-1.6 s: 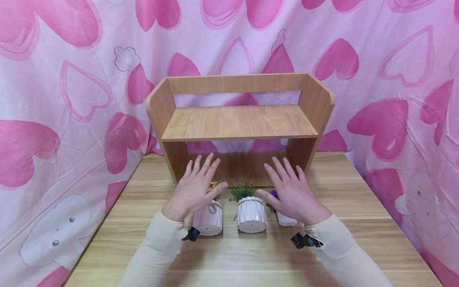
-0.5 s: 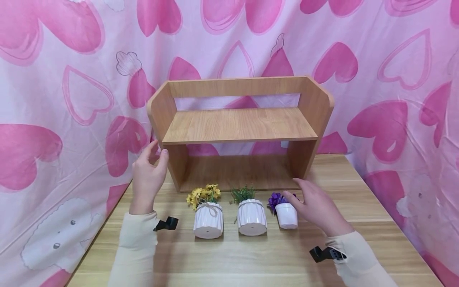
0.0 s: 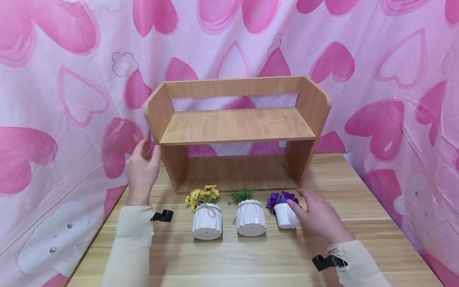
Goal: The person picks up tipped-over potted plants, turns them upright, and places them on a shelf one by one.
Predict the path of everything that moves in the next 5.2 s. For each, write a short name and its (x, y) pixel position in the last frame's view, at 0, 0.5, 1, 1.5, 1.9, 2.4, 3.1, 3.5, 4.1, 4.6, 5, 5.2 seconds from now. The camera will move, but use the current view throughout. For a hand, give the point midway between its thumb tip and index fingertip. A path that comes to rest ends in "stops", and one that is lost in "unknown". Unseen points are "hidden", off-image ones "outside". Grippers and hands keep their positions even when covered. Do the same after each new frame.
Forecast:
left hand: (151, 141) (154, 136) stops
right hand: (295, 197) (295, 203) (296, 209) (295, 211) (290, 215) (291, 213) (290, 212) (290, 209) (290, 209) (290, 213) (292, 216) (293, 218)

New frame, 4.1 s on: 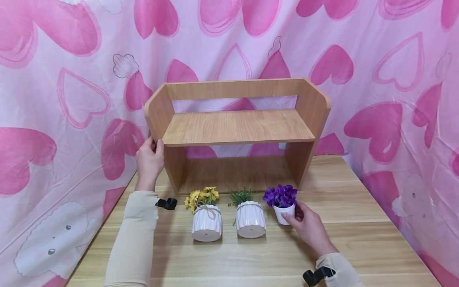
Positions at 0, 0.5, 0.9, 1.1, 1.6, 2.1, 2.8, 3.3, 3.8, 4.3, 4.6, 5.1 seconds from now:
white pot with purple flowers: (283, 206) (283, 209) (285, 210) (286, 211) (286, 212) (286, 211) (286, 208) (287, 197) (289, 180) (292, 157) (295, 144) (294, 131)
right hand: (290, 210) (290, 215) (292, 217) (292, 220) (293, 217) (293, 217) (293, 213) (293, 200) (293, 181) (296, 160) (300, 146) (298, 133)

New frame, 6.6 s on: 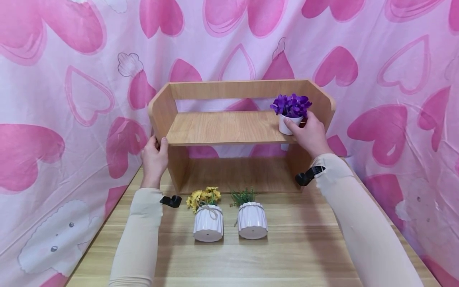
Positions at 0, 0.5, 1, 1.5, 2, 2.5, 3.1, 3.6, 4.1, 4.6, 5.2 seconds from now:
right hand: (294, 115) (294, 114) (301, 116) (309, 125) (298, 154) (286, 173) (269, 197) (260, 207) (256, 212) stops

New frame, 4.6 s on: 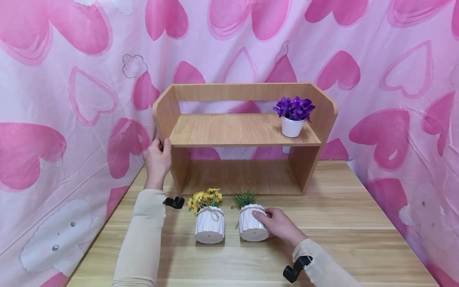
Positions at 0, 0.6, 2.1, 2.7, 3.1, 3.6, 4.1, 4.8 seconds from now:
ribbed white pot with green sprigs: (253, 218) (254, 217) (253, 215) (253, 219) (253, 222) (254, 226) stops
right hand: (258, 214) (261, 214) (259, 213) (258, 218) (260, 224) (262, 230) (260, 228) (256, 228)

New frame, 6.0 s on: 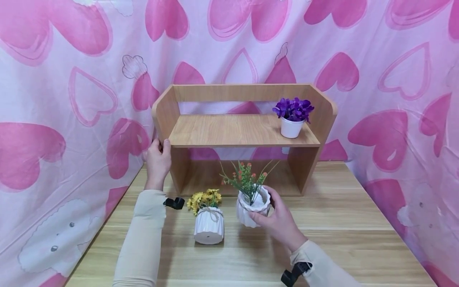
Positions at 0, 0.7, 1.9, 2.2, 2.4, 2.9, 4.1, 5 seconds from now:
ribbed white pot with green sprigs: (253, 202) (253, 170) (254, 131) (254, 127) (253, 125) (251, 121) stops
right hand: (256, 201) (257, 167) (257, 127) (256, 123) (256, 121) (253, 118) (266, 122) (274, 158)

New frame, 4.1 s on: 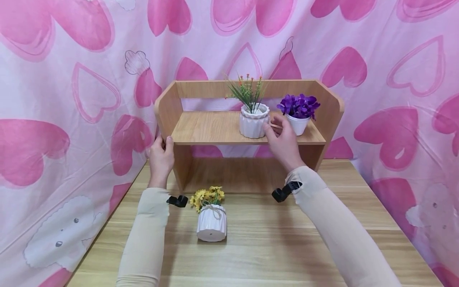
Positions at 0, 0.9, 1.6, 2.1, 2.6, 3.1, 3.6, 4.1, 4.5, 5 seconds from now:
ribbed white pot with yellow flowers: (211, 215) (211, 215) (211, 215) (211, 215) (211, 215) (211, 215) (210, 215) (210, 217) (213, 214) (218, 208)
right hand: (271, 120) (279, 156) (261, 196) (247, 211) (235, 216) (222, 216) (213, 220) (213, 222) (217, 219) (225, 215)

